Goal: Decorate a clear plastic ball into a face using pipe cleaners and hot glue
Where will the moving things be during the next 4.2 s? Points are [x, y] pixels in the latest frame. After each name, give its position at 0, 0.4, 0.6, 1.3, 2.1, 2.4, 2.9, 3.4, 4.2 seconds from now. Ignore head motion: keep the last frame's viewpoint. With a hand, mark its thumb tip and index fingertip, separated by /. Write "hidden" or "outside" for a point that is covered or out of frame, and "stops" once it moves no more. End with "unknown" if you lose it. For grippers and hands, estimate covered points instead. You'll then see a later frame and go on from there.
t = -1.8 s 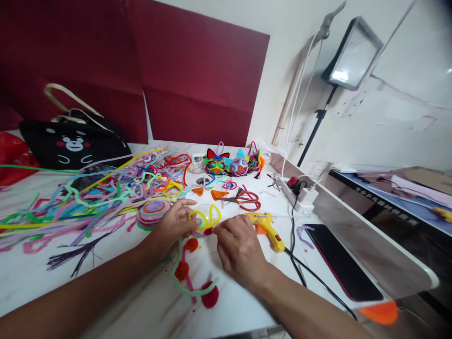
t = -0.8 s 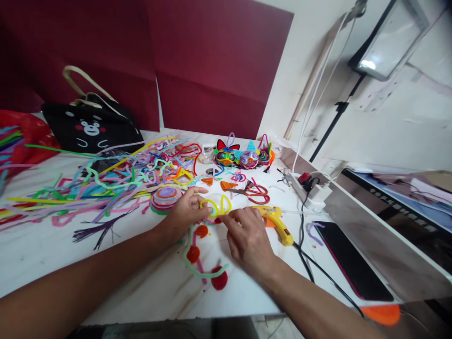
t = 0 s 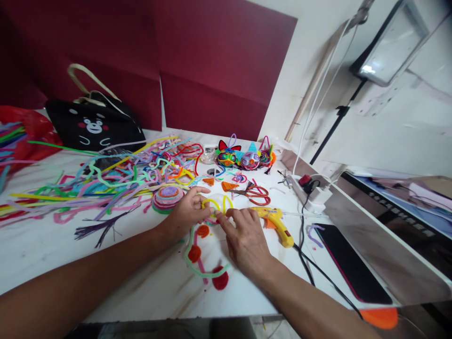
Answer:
yellow hot glue gun: [276, 222] [276, 222] [276, 222] [276, 222] [276, 222] [276, 222] [274, 218] [275, 211] [257, 213]
right hand: [229, 228]/[216, 212] [226, 229]/[216, 213] [226, 229]/[216, 213] [233, 224]/[222, 209] [270, 199]/[264, 194] [282, 201]/[275, 198] [277, 225]/[283, 224] [278, 220]/[282, 225] [256, 229]/[261, 220]

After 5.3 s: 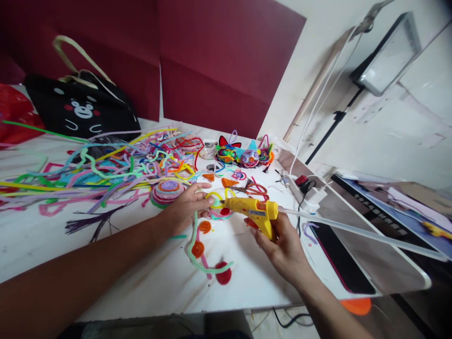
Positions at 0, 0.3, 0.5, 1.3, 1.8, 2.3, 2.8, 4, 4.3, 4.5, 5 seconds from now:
yellow hot glue gun: [258, 212] [257, 213] [258, 212] [257, 212] [257, 213] [263, 210] [266, 215] [273, 224] stops
right hand: [255, 230]/[259, 219] [253, 231]/[258, 219] [253, 232]/[259, 223] [254, 232]/[264, 232] [254, 233]/[260, 228] [260, 227]/[263, 216] [264, 223]/[266, 212] [219, 203]/[223, 199] [218, 202]/[224, 195] [220, 202]/[226, 191] [220, 204]/[228, 190]

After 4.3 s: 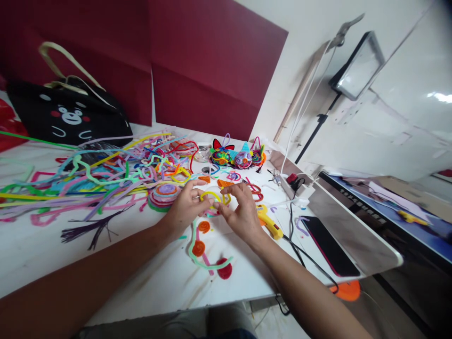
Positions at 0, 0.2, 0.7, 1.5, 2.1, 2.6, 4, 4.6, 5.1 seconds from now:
left hand: [216, 199]/[207, 185] [218, 199]/[208, 185] [217, 201]/[209, 184] [217, 201]/[209, 186] [215, 200]/[210, 186] [216, 200]/[209, 186] [208, 199]/[207, 188] [206, 199]/[206, 188] [201, 193]/[202, 181]
right hand: [216, 202]/[221, 194] [218, 202]/[223, 191] [218, 204]/[224, 190] [219, 204]/[225, 191] [220, 206]/[222, 194] [221, 205]/[224, 193] [216, 225]/[218, 186] stops

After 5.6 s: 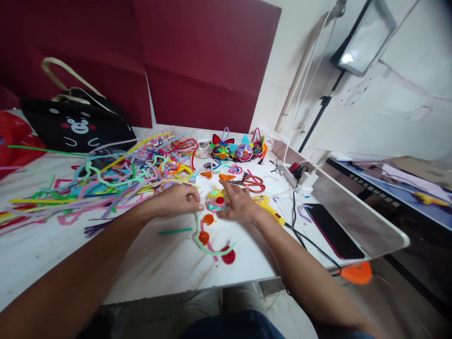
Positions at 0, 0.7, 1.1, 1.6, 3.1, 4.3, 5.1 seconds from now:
light green pipe cleaner: [198, 242] [198, 240] [206, 245] [210, 242] [204, 242] [196, 226] [190, 238]
red pipe cleaner coil disc: [228, 255] [228, 255] [228, 256] [227, 256] [223, 262] [235, 235] [235, 235]
left hand: [202, 207]/[197, 206] [200, 216]/[199, 218] [210, 211]/[202, 211] [221, 212]/[210, 212] [221, 212]/[213, 219] [217, 197]/[210, 202] [220, 209]/[214, 214]
right hand: [219, 215]/[219, 182] [228, 212]/[228, 179] [228, 211]/[222, 199] [219, 205]/[213, 206] [220, 209]/[222, 212] [223, 236]/[226, 232] [226, 211]/[224, 209]

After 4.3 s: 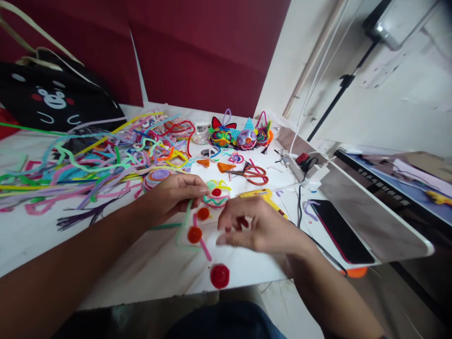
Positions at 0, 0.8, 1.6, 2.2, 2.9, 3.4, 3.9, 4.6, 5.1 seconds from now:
light green pipe cleaner: [185, 226] [177, 239] [179, 240] [187, 234] [182, 235] [192, 232] [185, 241] [189, 237] [188, 236]
left hand: [212, 192]/[204, 197] [215, 206]/[207, 211] [218, 211]/[209, 214] [221, 201]/[214, 206] [220, 201]/[216, 205] [220, 197]/[215, 202] [215, 203]/[216, 208] stops
right hand: [216, 240]/[220, 235] [222, 209]/[220, 205] [221, 213]/[222, 218] [217, 203]/[222, 204] [221, 198]/[224, 200] [220, 194]/[222, 199] [222, 206]/[220, 210] [225, 202]/[226, 209] [218, 197]/[217, 202]

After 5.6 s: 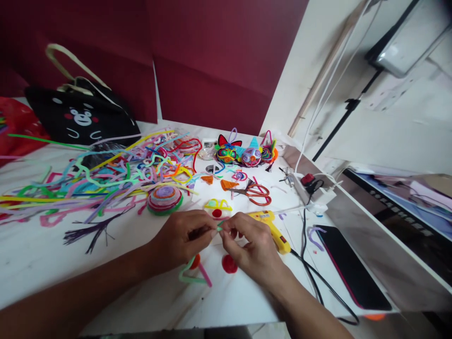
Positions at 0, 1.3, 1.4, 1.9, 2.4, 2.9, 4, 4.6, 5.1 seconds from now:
light green pipe cleaner: [185, 269] [182, 262] [182, 263] [180, 268] [182, 264] [184, 265] [177, 268] [192, 255] [177, 252]
left hand: [217, 231]/[217, 237] [214, 224]/[213, 229] [212, 225]/[212, 229] [210, 231]/[212, 237] [214, 225]/[211, 235] [215, 228]/[213, 235] [212, 234]/[210, 242] [220, 227]/[216, 229] [216, 225]/[211, 228]
right hand: [225, 232]/[221, 237] [219, 225]/[217, 229] [219, 224]/[217, 230] [221, 233]/[219, 242] [226, 232]/[223, 237] [222, 224]/[221, 230] [221, 235]/[217, 241] [224, 226]/[221, 231] [221, 227]/[217, 224]

